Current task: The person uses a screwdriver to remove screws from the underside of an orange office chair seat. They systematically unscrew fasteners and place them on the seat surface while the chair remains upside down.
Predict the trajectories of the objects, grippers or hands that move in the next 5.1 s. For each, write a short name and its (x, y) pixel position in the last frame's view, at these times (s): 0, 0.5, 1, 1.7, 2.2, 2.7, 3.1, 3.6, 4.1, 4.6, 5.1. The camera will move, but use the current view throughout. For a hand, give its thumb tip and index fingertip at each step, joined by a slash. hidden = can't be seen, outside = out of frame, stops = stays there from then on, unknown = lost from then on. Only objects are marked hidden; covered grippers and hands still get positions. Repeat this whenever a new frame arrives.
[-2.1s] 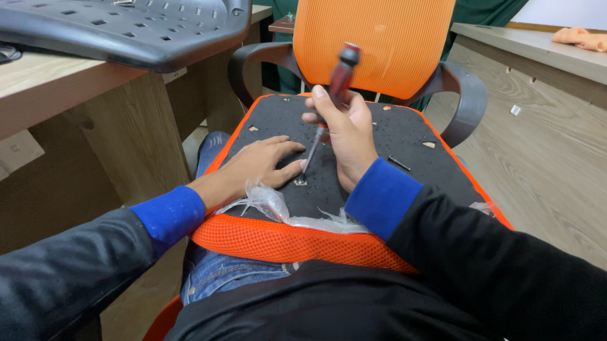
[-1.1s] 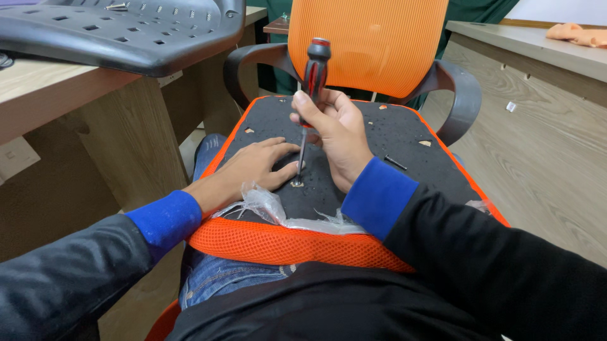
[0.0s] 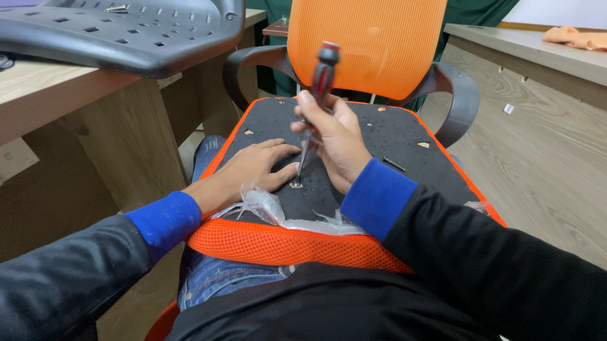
red and black screwdriver: (315, 110) (313, 110) (315, 112) (333, 121) (325, 114) (321, 113) (313, 111) (314, 112) (309, 112) (309, 112) (312, 133)
right hand: (308, 97)/(304, 98) (308, 100)/(308, 99) (310, 99)/(310, 100) (322, 94)/(318, 98) (312, 94)/(311, 97) (309, 94)/(308, 99) (306, 95)/(309, 96) (314, 91)/(302, 96) (333, 78)/(296, 101) (334, 76)/(298, 97) (324, 86)/(294, 112)

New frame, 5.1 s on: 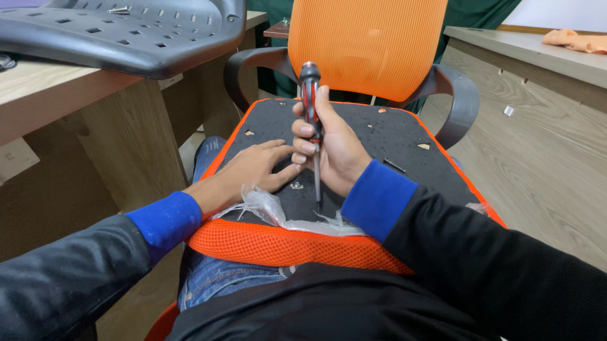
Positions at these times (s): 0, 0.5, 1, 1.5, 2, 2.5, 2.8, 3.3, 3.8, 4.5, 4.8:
red and black screwdriver: (314, 134) (316, 125) (402, 69) (416, 48) (407, 51) (399, 49) (397, 55) (391, 61) (394, 64) (392, 61) (393, 59)
left hand: (299, 170)/(298, 154) (303, 170)/(301, 149) (320, 156)/(314, 125) (358, 122)/(349, 100) (351, 112)/(342, 98) (345, 110)/(337, 97) stops
right hand: (327, 87)/(296, 112) (319, 93)/(300, 98) (406, 51)/(444, 14) (419, 40)/(438, 0) (408, 40)/(425, 8) (400, 41)/(413, 9) (408, 27)/(408, 22) (416, 20)/(395, 38) (423, 25)/(401, 42) (418, 25)/(395, 40) (417, 24)/(401, 38)

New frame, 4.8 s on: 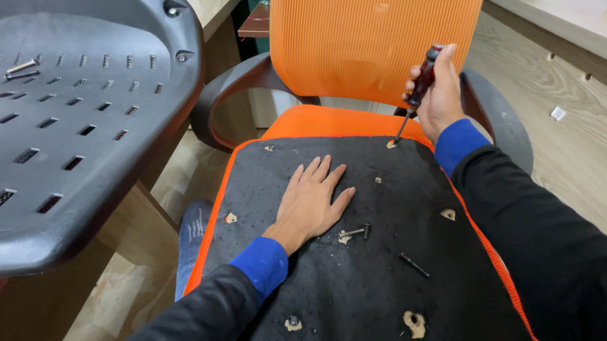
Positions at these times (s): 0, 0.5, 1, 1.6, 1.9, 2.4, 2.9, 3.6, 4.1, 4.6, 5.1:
right hand: (457, 48)/(430, 59) (457, 48)/(418, 66) (462, 53)/(420, 66) (463, 54)/(422, 68) (459, 53)/(423, 69) (450, 52)/(421, 66) (451, 54)/(416, 70) (450, 54)/(415, 70) (456, 51)/(416, 69) (461, 55)/(430, 68) (453, 47)/(433, 66)

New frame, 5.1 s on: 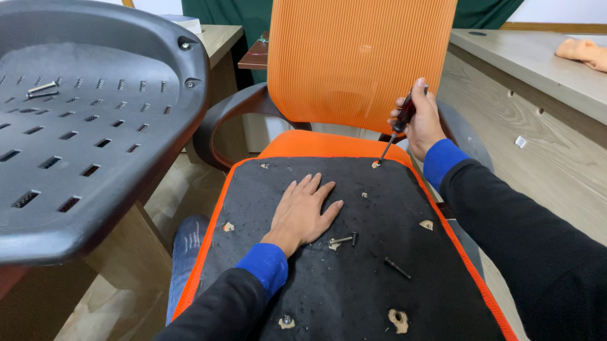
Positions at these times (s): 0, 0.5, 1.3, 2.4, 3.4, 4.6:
right hand: (424, 79)/(409, 94) (426, 74)/(396, 93) (431, 73)/(402, 87) (423, 75)/(401, 85) (426, 76)/(402, 93) (430, 81)/(400, 93)

